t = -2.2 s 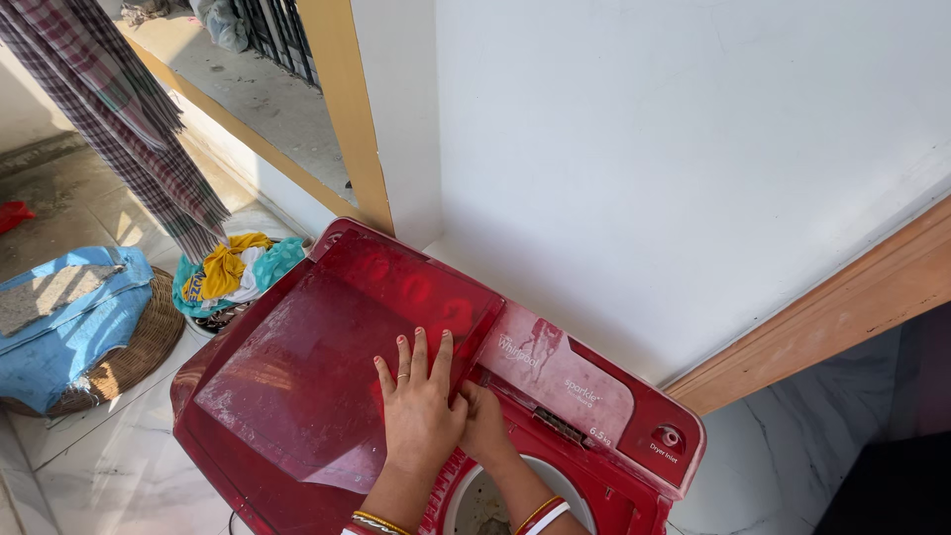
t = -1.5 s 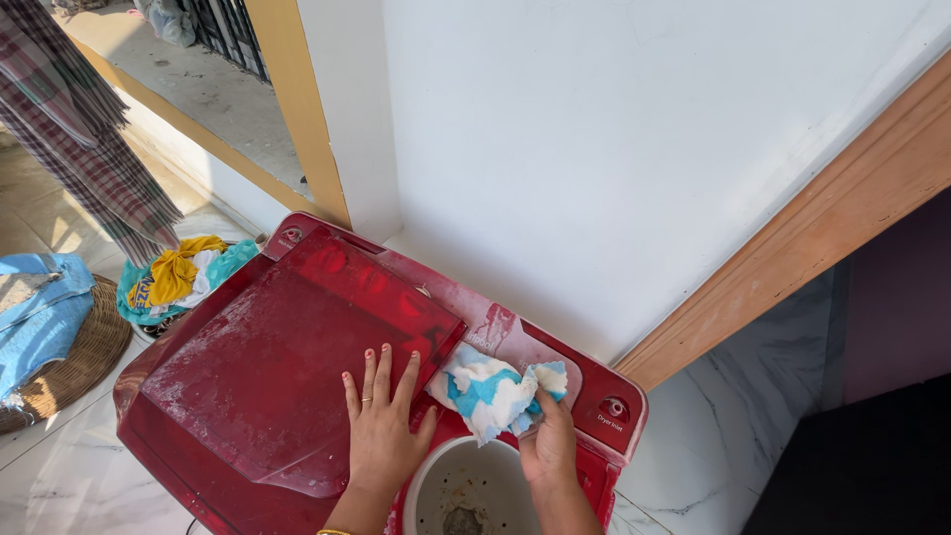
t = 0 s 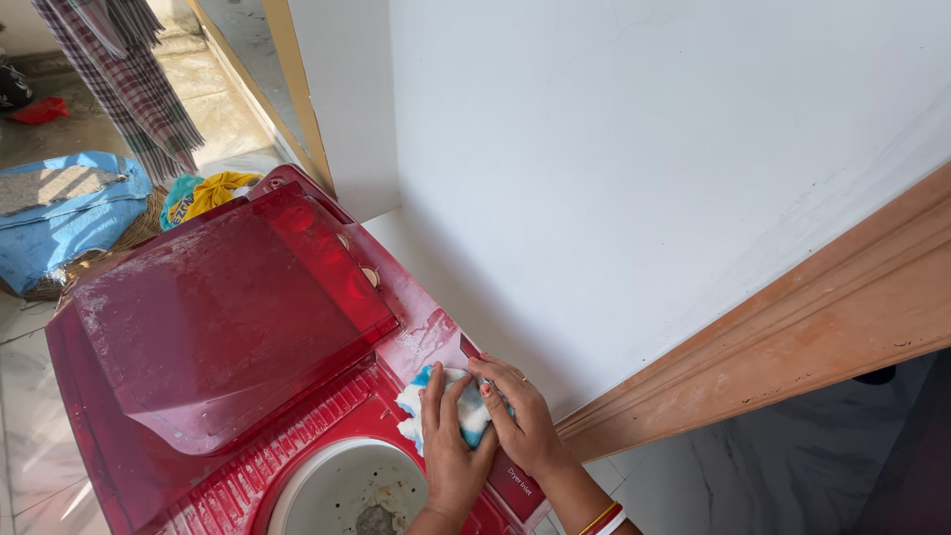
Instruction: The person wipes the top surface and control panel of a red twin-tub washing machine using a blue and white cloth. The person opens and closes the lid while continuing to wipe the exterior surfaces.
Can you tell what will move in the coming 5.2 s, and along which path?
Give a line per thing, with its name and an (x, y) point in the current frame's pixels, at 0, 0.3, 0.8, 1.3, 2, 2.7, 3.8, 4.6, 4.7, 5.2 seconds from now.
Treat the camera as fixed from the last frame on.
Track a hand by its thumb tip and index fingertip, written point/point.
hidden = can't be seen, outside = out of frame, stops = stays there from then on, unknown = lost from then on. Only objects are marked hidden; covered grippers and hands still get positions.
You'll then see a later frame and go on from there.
blue and white cloth: (446, 407) (438, 376) (437, 392) (497, 445) (485, 461) (464, 532) (418, 441) (423, 482) (425, 477) (422, 470)
left hand: (492, 423)/(464, 381) (470, 387)/(448, 340) (443, 395)/(422, 375) (517, 447)/(509, 423) (513, 444)/(477, 410) (477, 533)/(434, 506) (411, 449)/(399, 418) (425, 439)/(406, 449) (432, 441)/(413, 439) (431, 441)/(411, 447)
right hand: (488, 385)/(475, 365) (492, 415)/(482, 389) (491, 410)/(470, 396) (529, 393)/(481, 382) (520, 445)/(470, 412) (475, 485)/(455, 466) (469, 437)/(449, 423) (435, 414)/(419, 408) stops

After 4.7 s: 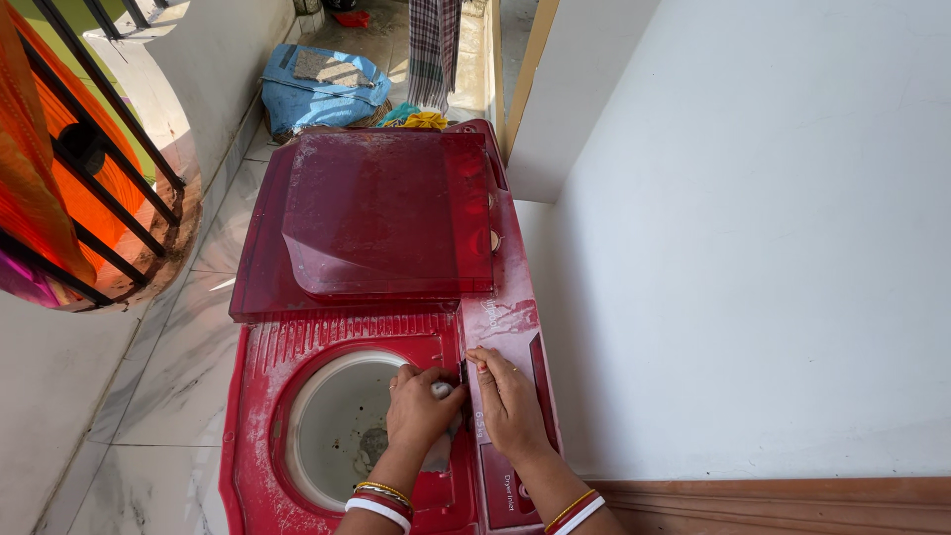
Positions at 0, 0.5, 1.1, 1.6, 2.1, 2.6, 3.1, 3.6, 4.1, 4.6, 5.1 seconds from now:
blue and white cloth: (441, 416) (443, 409) (442, 424) (437, 432) (449, 360) (431, 333) (409, 324) (286, 334) (280, 334) (283, 419) (277, 449)
left hand: (464, 391)/(450, 380) (464, 391)/(446, 385) (462, 385)/(450, 367) (448, 388)/(453, 387) (456, 375)/(452, 343) (451, 359)/(460, 319) (405, 356)/(436, 321) (295, 368)/(318, 322) (290, 357)/(307, 319) (290, 455)/(299, 402) (276, 480)/(288, 430)
right hand: (482, 363)/(471, 352) (484, 362)/(472, 352) (483, 362)/(471, 355) (471, 392)/(454, 378) (479, 377)/(467, 364) (474, 383)/(465, 360) (456, 382)/(448, 357) (431, 391)/(427, 347) (421, 388)/(420, 341) (375, 467)/(377, 442) (372, 481)/(377, 476)

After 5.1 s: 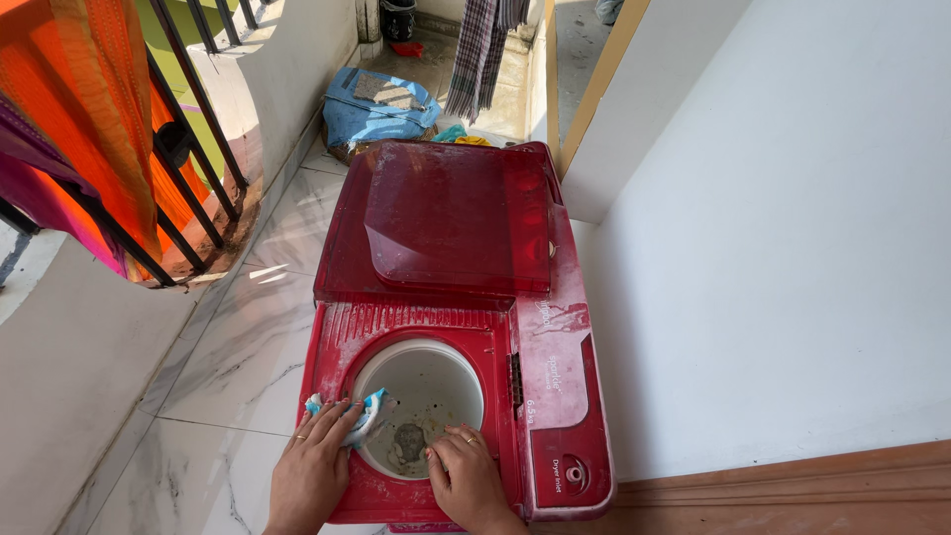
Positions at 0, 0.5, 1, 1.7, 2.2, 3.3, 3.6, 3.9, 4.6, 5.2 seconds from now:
blue and white cloth: (346, 418) (437, 470) (427, 490) (468, 475) (498, 414) (490, 377) (489, 335) (489, 363) (480, 322) (468, 325)
left hand: (343, 445)/(357, 402) (434, 500)/(457, 478) (414, 513)/(440, 495) (466, 510)/(481, 466) (506, 441)/(499, 404) (485, 413)/(501, 381) (487, 360)/(504, 327) (490, 391)/(502, 368) (485, 351)/(514, 321) (471, 351)/(497, 327)
right hand: (431, 452)/(433, 450) (459, 444)/(453, 430) (527, 428)/(524, 412) (526, 419)/(515, 396) (555, 393)/(542, 364) (535, 358)/(517, 340) (536, 360)/(516, 342) (534, 359)/(516, 341) (535, 361)/(516, 342) (520, 358)/(502, 336)

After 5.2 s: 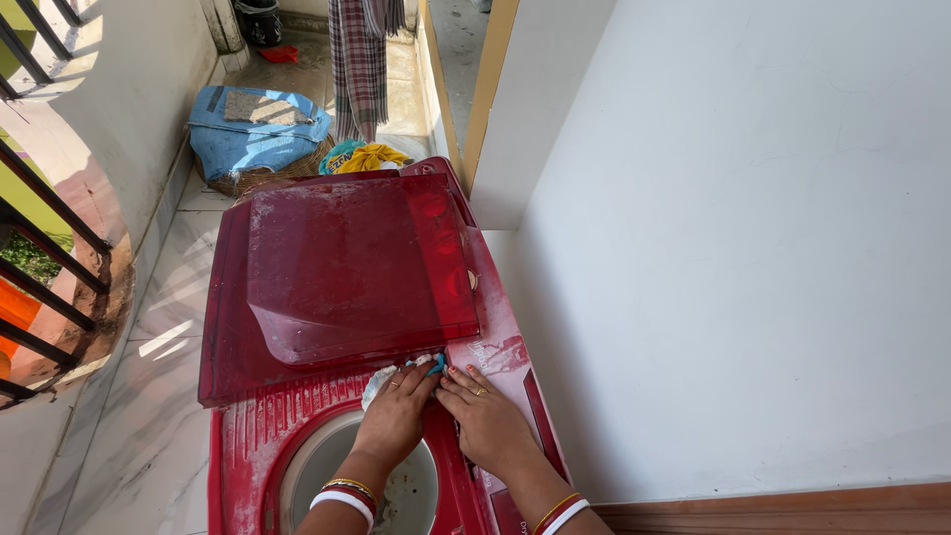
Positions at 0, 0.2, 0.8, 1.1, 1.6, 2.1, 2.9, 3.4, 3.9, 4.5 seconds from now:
blue and white cloth: (403, 379) (373, 387) (405, 380) (343, 395) (397, 389) (271, 415) (252, 435) (268, 431) (258, 497) outside
left hand: (411, 408)/(435, 372) (370, 413)/(400, 384) (408, 407)/(438, 368) (349, 421)/(368, 376) (406, 415)/(432, 374) (283, 441)/(293, 398) (271, 465)/(261, 420) (273, 468)/(269, 426) (279, 530)/(267, 479) outside
right hand: (465, 412)/(441, 389) (468, 410)/(443, 387) (474, 404)/(447, 383) (474, 405)/(448, 383) (470, 404)/(443, 379) (384, 432)/(379, 396) (299, 452)/(306, 419) (385, 498)/(387, 490) (364, 527)/outside outside

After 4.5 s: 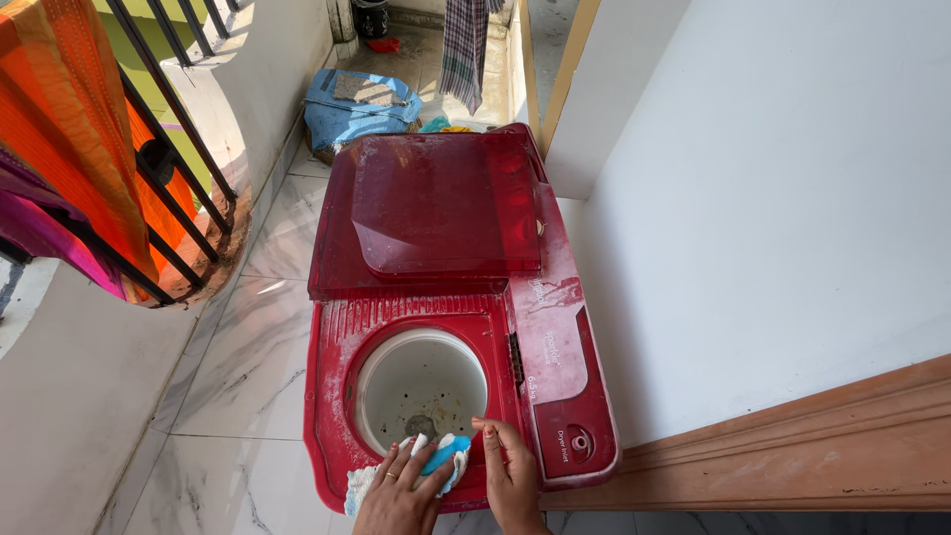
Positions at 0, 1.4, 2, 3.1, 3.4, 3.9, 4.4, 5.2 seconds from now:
blue and white cloth: (416, 465) (488, 369) (471, 323) (478, 318) (474, 318) (421, 319) (374, 319) (364, 348)
left hand: (437, 493)/(450, 456) (499, 388)/(505, 372) (477, 342)/(494, 326) (491, 336)/(499, 300) (462, 331)/(484, 305) (430, 327)/(444, 300) (364, 327)/(382, 301) (350, 359)/(362, 339)
right hand: (489, 430)/(476, 423) (521, 349)/(518, 334) (522, 329)/(518, 311) (511, 328)/(513, 308) (494, 357)/(494, 314) (485, 355)/(481, 319) (484, 355)/(480, 314) (404, 356)/(417, 325)

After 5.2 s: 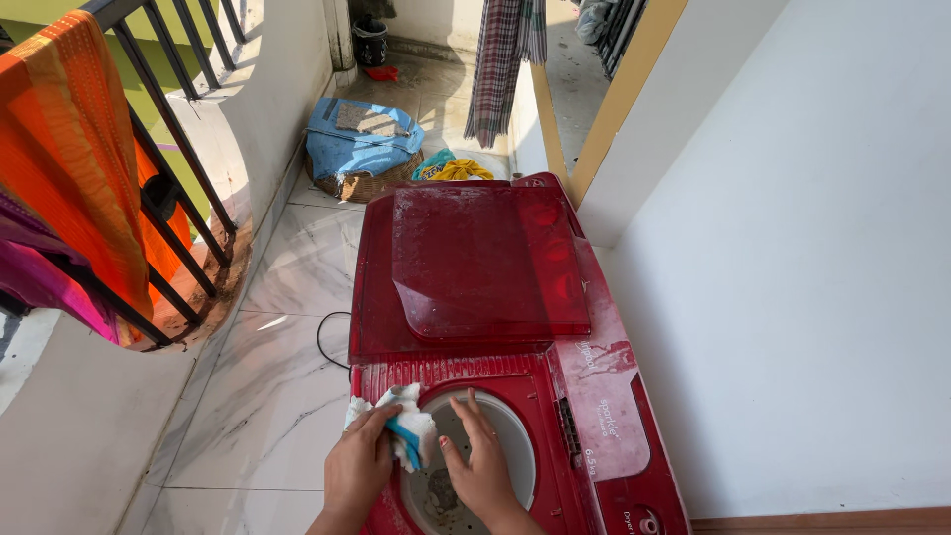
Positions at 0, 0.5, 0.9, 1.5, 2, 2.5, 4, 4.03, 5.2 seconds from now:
blue and white cloth: (395, 425) (369, 390) (343, 389) (366, 458) (388, 491) (412, 520) (536, 509) (541, 514) (542, 494)
left hand: (381, 438)/(392, 414) (349, 430)/(347, 404) (352, 437)/(335, 413) (324, 474)/(329, 438) (394, 534)/(382, 479) (407, 533)/(391, 484) (537, 515)/(537, 485) (541, 517)/(540, 487) (549, 493)/(541, 470)
right hand: (443, 437)/(453, 400) (377, 418)/(378, 391) (343, 403)/(349, 370) (364, 510)/(366, 460) outside/(383, 510) outside/(405, 529) outside/(541, 508) outside/(554, 503) (607, 469)/(587, 445)

